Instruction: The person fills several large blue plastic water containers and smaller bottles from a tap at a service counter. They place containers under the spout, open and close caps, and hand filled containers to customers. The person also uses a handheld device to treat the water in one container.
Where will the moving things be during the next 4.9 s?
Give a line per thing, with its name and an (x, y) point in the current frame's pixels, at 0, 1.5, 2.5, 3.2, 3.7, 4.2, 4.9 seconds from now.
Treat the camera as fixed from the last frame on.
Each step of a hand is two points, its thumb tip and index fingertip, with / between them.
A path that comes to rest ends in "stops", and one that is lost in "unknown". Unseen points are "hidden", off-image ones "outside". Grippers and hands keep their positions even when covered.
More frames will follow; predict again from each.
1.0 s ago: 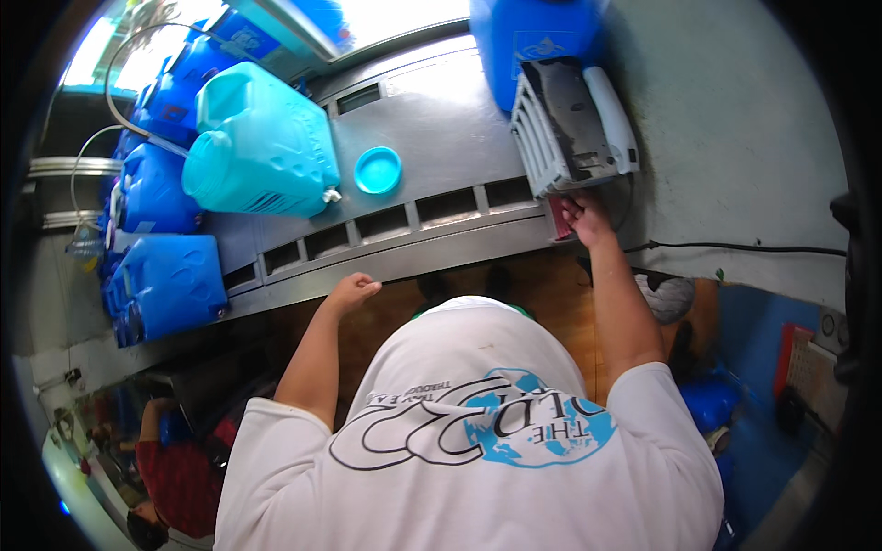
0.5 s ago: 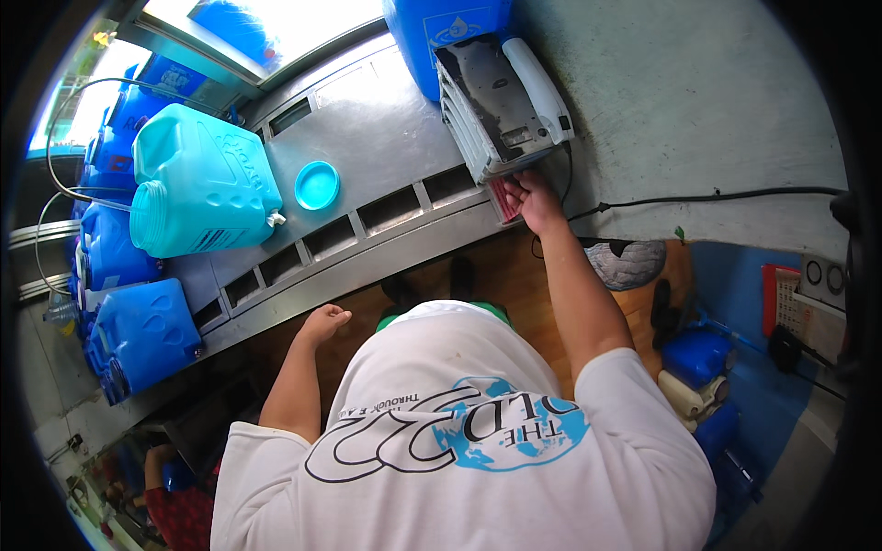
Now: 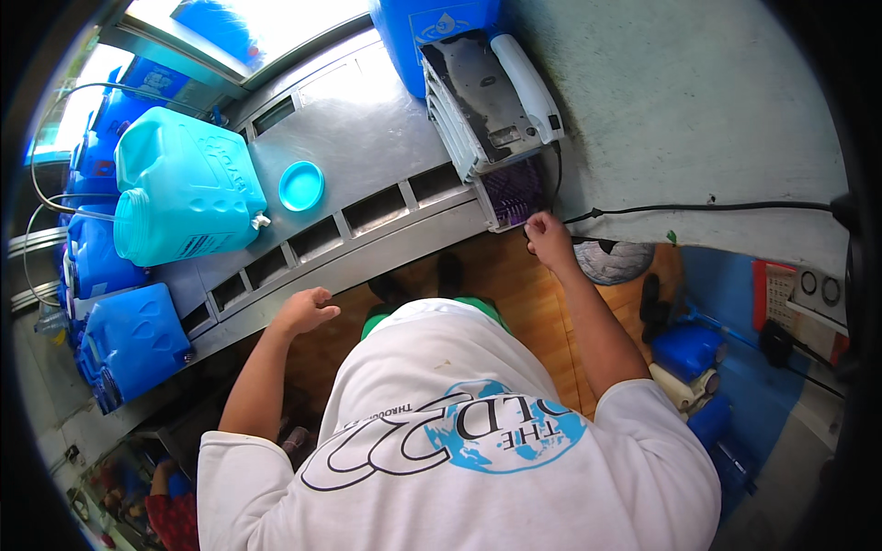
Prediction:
purple printed plastic seal: hidden (296, 235) (269, 221) (299, 249) (301, 253) (297, 249) (286, 242)
left hand: (336, 311)/(325, 296) (289, 242)/(292, 237) (277, 241)/(284, 243) (286, 248)/(283, 245) (298, 259)/(293, 256) (301, 259)/(294, 260) (279, 247)/(282, 247)
right hand: (521, 225)/(525, 219) (299, 228)/(301, 221) (270, 221)/(276, 216) (293, 238)/(293, 223) (303, 244)/(302, 239) (300, 244)/(299, 240) (287, 234)/(295, 231)

